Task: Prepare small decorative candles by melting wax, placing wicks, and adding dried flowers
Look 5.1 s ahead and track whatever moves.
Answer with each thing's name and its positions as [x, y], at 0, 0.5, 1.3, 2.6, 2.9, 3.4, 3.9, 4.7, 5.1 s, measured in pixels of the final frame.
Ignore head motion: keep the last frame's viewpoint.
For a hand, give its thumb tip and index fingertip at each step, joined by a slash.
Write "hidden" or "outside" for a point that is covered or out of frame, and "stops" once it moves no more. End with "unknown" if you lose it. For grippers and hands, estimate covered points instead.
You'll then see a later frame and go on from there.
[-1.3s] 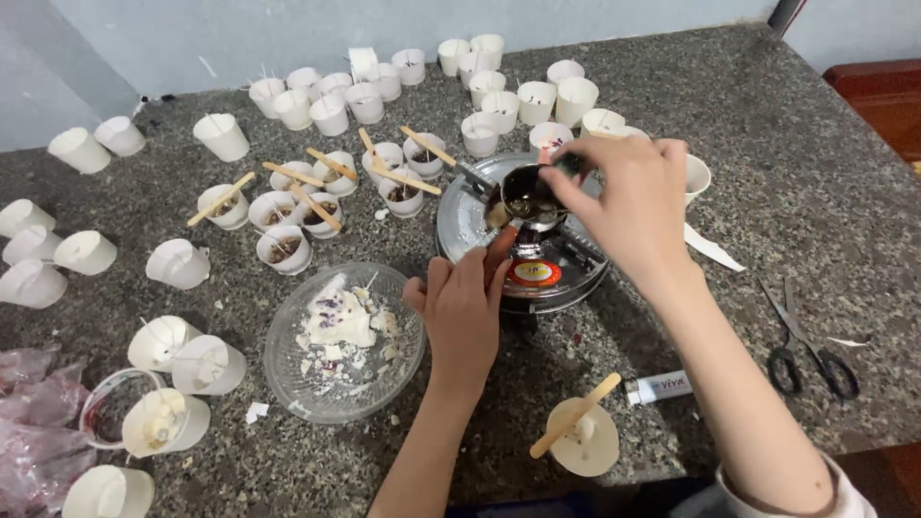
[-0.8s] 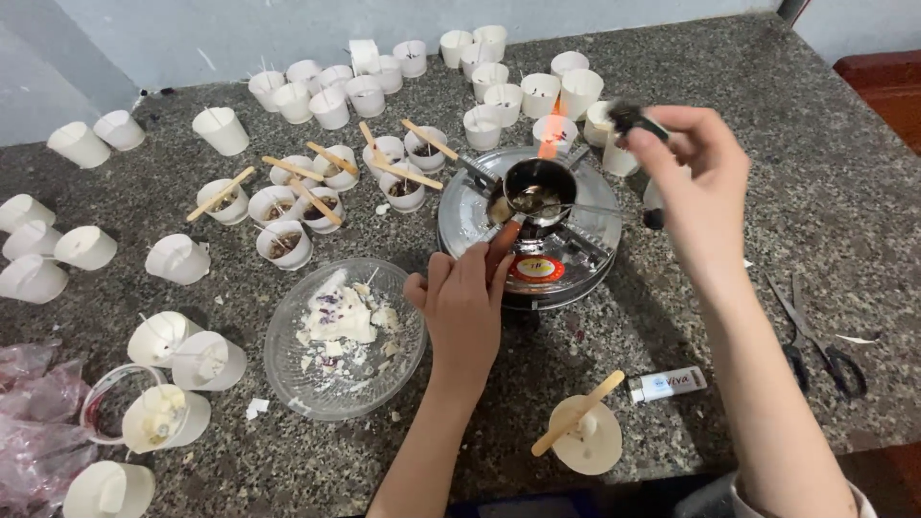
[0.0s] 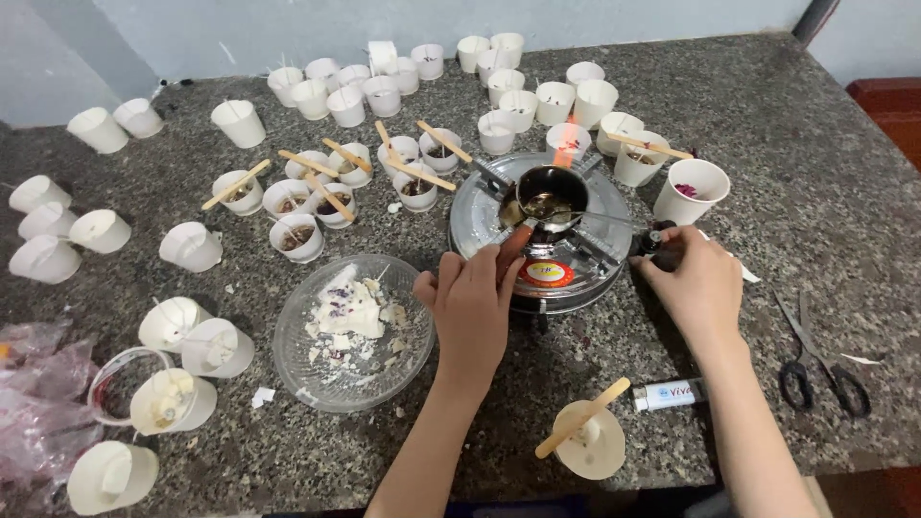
small dark glass bottle: [652, 240] [637, 253] stops
metal spoon: [591, 216] [591, 216] [578, 207] [578, 199] [583, 206] [588, 193] [586, 205] [595, 189] [581, 197]
left hand: [522, 265]/[496, 260] [517, 263]/[497, 262] [514, 233]/[487, 244] [495, 237]/[474, 242] [499, 236]/[472, 246] [500, 239]/[476, 247] [501, 238]/[476, 253] [501, 239]/[478, 251] [502, 236]/[481, 243]
right hand: [639, 262]/[665, 243] [591, 247]/[600, 215] [642, 170]/[614, 181] [649, 172]/[623, 181] [651, 170]/[624, 186] [655, 165]/[628, 180] [647, 169]/[625, 188] [662, 167]/[635, 181] [651, 169]/[622, 184]

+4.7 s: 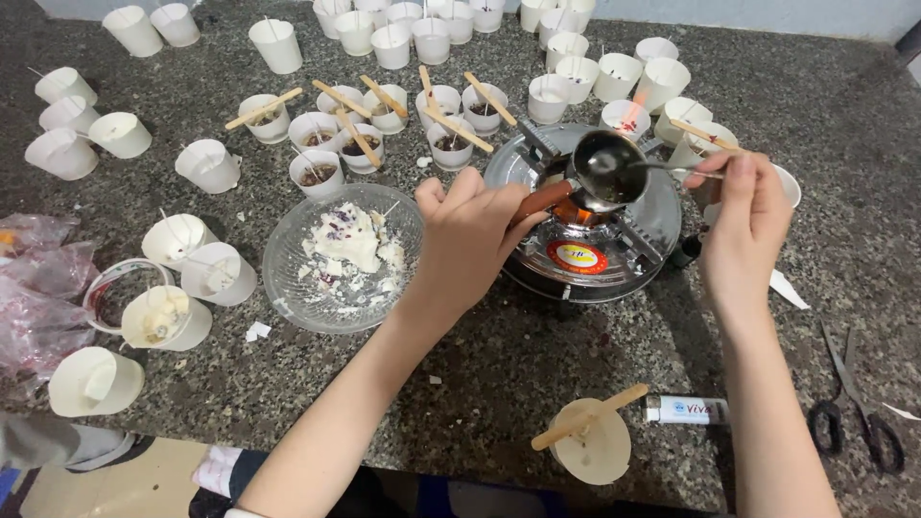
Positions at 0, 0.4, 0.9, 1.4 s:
metal spoon: [662, 167] [641, 174] [645, 172] [661, 177]
right hand: [743, 157]/[703, 170] [728, 157]/[688, 171] [733, 161]/[690, 171] [776, 276]/[767, 192]

